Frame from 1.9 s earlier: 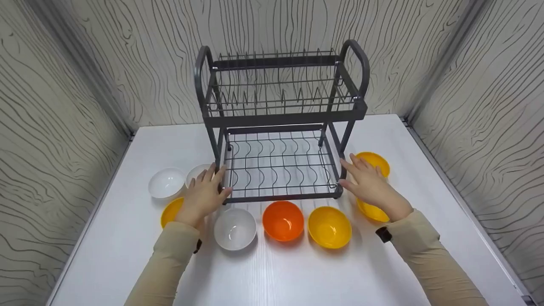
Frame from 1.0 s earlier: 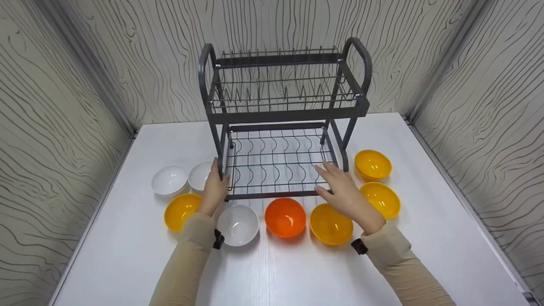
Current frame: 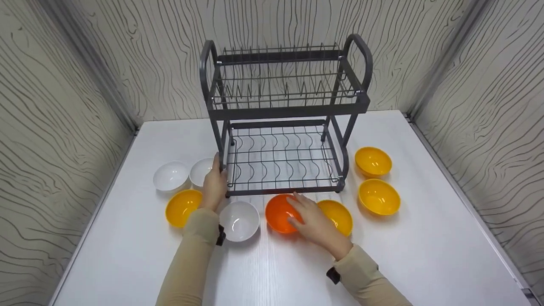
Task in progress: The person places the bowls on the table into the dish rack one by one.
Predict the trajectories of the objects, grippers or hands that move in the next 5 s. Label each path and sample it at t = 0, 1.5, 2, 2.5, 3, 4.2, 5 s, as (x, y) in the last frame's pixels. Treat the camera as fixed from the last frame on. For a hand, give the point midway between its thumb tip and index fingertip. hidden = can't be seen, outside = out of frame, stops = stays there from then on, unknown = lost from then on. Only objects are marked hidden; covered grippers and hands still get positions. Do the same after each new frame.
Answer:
orange plastic bowl: (283, 214) (285, 212) (286, 213) (285, 215) (285, 214) (284, 202) (283, 199)
left hand: (229, 167) (228, 168) (228, 168) (228, 168) (228, 168) (233, 176) (274, 195)
right hand: (294, 215) (285, 238) (288, 241) (291, 243) (291, 243) (289, 233) (290, 229)

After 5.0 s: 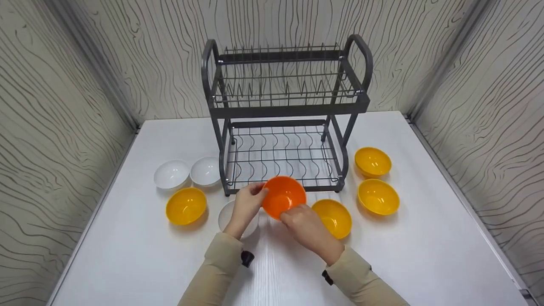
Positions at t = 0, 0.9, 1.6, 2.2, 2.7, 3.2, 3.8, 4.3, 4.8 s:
orange plastic bowl: (283, 197) (278, 189) (281, 190) (279, 189) (274, 183) (271, 174) (260, 159) (254, 146) (254, 138)
left hand: (274, 193) (270, 196) (278, 199) (273, 197) (262, 191) (224, 168) (229, 160) stops
right hand: (289, 228) (289, 203) (290, 201) (287, 199) (284, 193) (280, 184) (268, 168) (259, 154) (257, 144)

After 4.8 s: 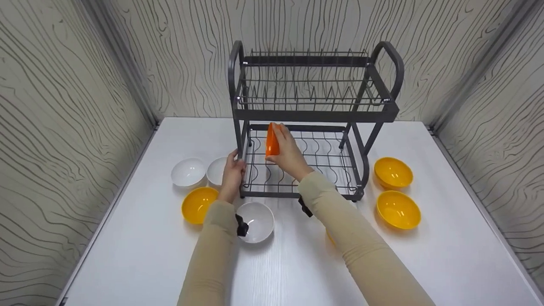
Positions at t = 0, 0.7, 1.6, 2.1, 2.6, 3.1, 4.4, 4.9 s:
orange plastic bowl: (273, 141) (269, 142) (264, 137) (264, 136) (261, 136) (261, 137) (265, 138) (267, 138)
right hand: (276, 147) (272, 148) (267, 142) (267, 142) (267, 142) (267, 142) (275, 141) (289, 142)

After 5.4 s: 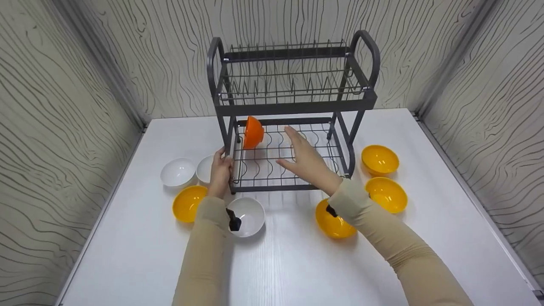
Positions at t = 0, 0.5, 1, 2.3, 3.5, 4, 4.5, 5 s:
yellow plastic bowl: (335, 220) (335, 220) (335, 220) (337, 215) (340, 213) (332, 200) (315, 195) (307, 201)
left hand: (235, 160) (235, 159) (235, 159) (235, 159) (234, 164) (248, 179) (288, 198) (295, 205)

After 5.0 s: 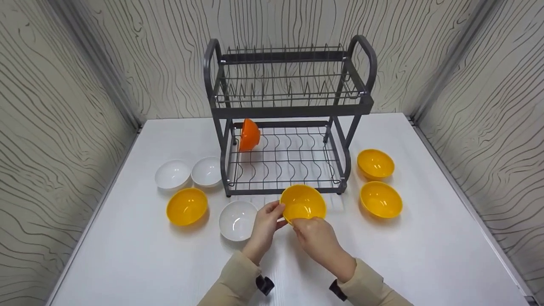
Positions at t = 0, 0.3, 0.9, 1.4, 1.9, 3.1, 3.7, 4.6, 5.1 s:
yellow plastic bowl: (303, 205) (300, 202) (293, 194) (291, 194) (289, 191) (284, 167) (283, 148) (272, 135) (266, 135)
left hand: (291, 209) (288, 208) (283, 207) (284, 207) (282, 204) (262, 180) (226, 168) (233, 159) (233, 159)
right hand: (297, 234) (296, 230) (304, 210) (305, 205) (301, 202) (294, 179) (291, 159) (276, 142) (272, 143)

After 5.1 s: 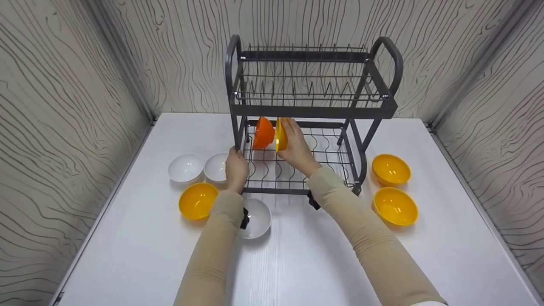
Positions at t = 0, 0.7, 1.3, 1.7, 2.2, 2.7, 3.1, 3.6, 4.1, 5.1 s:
right hand: (287, 142) (287, 142) (282, 139) (277, 137) (275, 136) (276, 136) (277, 137) (278, 139) (280, 141) (296, 153)

